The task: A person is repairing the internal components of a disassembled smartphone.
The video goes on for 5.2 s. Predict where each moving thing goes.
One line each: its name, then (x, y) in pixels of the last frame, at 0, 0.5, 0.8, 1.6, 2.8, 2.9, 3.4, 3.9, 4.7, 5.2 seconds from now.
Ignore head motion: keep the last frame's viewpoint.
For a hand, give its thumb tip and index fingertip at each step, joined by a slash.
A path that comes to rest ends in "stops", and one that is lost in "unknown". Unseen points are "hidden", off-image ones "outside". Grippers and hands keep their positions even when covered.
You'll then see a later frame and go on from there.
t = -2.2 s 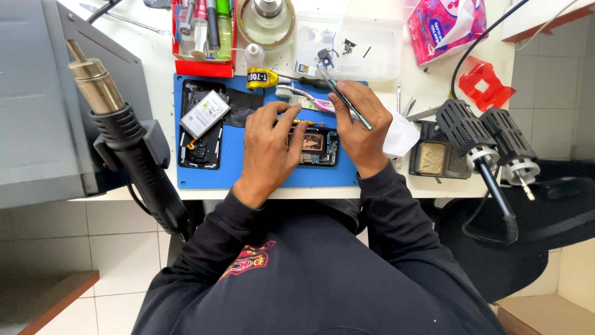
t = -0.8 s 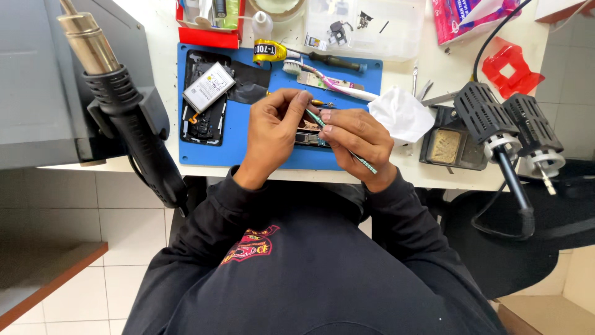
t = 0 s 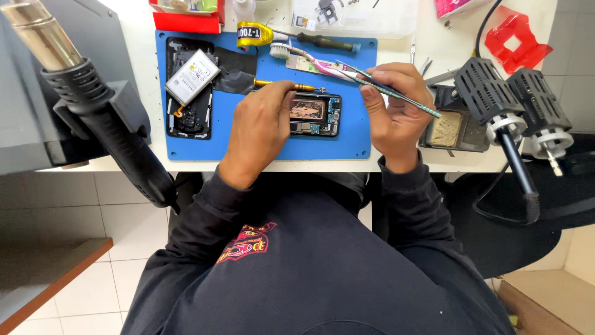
green patterned metal tweezers: (389, 90) (373, 64) (374, 56) (374, 58) (345, 99) (338, 105) (331, 106) (376, 86) (344, 110) (344, 110)
thin white antenna cable: hidden hidden hidden hidden (289, 79) (290, 90) hidden hidden (296, 100) (297, 103)
left hand: (291, 92)/(295, 84) (297, 90)/(290, 77) (298, 88)/(293, 73) (301, 87)/(297, 74) (283, 85)/(275, 58) (275, 86)/(272, 61) (278, 101)/(280, 94) (283, 100)/(284, 108) (272, 107)/(275, 104) (267, 106)/(273, 94)
right hand: (367, 82)/(376, 76) (356, 56)/(363, 51) (357, 50)/(363, 45) (353, 53)/(362, 48) (320, 97)/(326, 93) (320, 105)/(323, 104) (320, 110)/(321, 104) (350, 96)/(362, 69) (346, 112)/(361, 89) (319, 102)/(317, 94)

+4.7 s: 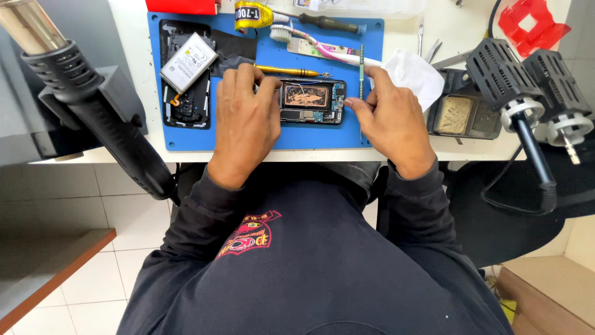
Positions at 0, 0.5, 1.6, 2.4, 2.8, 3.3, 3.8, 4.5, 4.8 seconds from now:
thin white antenna cable: (297, 86) (299, 89) (308, 83) (323, 87) (327, 92) (325, 107) (322, 109) (313, 105) hidden
left hand: (273, 93)/(276, 89) (267, 92)/(273, 79) (288, 81)/(296, 76) (308, 75)/(315, 81) (311, 88)/(310, 98) (315, 110)/(313, 110) (337, 126)/(334, 107) (326, 100)/(323, 105) (321, 101)/(319, 101)
right hand: (350, 98)/(366, 73) (322, 87)/(320, 79) (325, 85)/(326, 82) (340, 90)/(338, 91) (344, 86)/(343, 89) (345, 89)/(337, 92) (345, 95)/(337, 59) (342, 92)/(337, 55) (336, 118)/(336, 80)

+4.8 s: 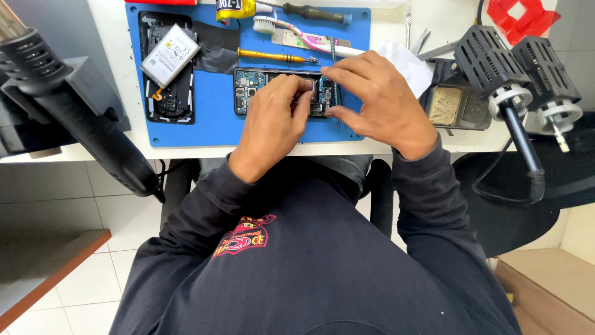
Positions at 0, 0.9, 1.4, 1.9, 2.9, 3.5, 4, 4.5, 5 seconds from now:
opened smartphone with exposed circuit boards: (284, 93) (273, 85) (272, 82) stops
right hand: (326, 111)/(324, 72) (308, 128)/(315, 65) (307, 124)/(325, 79) (308, 123)/(323, 81) (308, 122)/(319, 82) (313, 121)/(319, 85) (306, 123)/(319, 81) (310, 120)/(318, 82) (310, 120)/(318, 83)

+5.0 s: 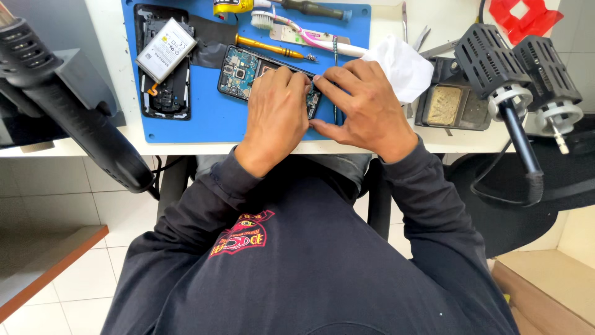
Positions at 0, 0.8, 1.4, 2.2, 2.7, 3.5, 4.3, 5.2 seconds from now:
left hand: (304, 86)/(303, 89) (302, 92)/(298, 97) (299, 93)/(298, 94) (295, 94)/(295, 95) (297, 101)/(293, 107) (298, 106)/(293, 110) (298, 107)/(293, 109) (292, 103)/(285, 112)
right hand: (309, 119)/(318, 82) (306, 121)/(315, 85) (305, 121)/(314, 79) (304, 120)/(313, 83) (303, 120)/(311, 91) (303, 122)/(307, 96) stops

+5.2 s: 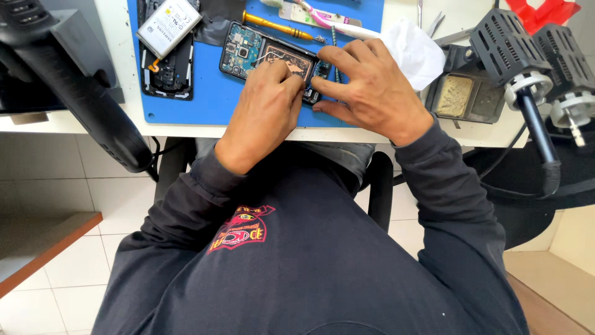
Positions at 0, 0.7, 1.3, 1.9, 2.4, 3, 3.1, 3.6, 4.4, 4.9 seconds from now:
left hand: (300, 88)/(292, 96) (298, 84)/(291, 88) (294, 83)/(289, 90) (276, 81)/(280, 85) (275, 86)/(278, 91) (275, 89)/(279, 93) (272, 89)/(278, 94) (276, 94)/(284, 84) stops
right hand: (310, 105)/(320, 83) (308, 104)/(316, 86) (307, 110)/(307, 87) (303, 114)/(305, 88) (301, 119)/(304, 86) (299, 124)/(304, 85) (299, 123)/(304, 85) (300, 127)/(304, 85) (300, 131)/(296, 83) (299, 130)/(297, 84)

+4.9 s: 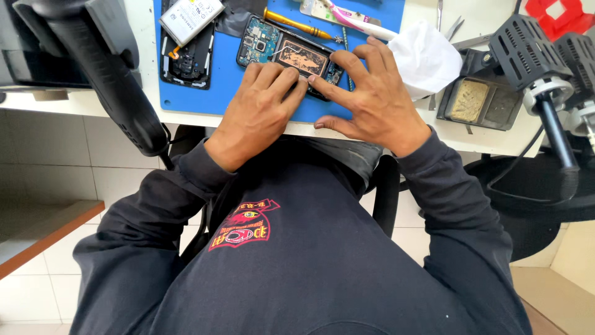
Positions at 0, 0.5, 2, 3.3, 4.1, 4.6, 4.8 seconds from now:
green patterned metal tweezers: (349, 73) (349, 73) (349, 73) (355, 73) (390, 67) (381, 81) (381, 80)
left hand: (294, 90)/(300, 81) (293, 93)/(300, 81) (290, 91)/(302, 80) (295, 91)/(307, 86) (307, 103)/(319, 86) (310, 97)/(322, 83) (310, 95)/(322, 84)
right hand: (312, 125)/(313, 79) (310, 122)/(316, 77) (317, 115)/(328, 85) (351, 89)/(364, 75) (367, 64)/(379, 62) (357, 76)/(362, 75) (356, 76)/(361, 75)

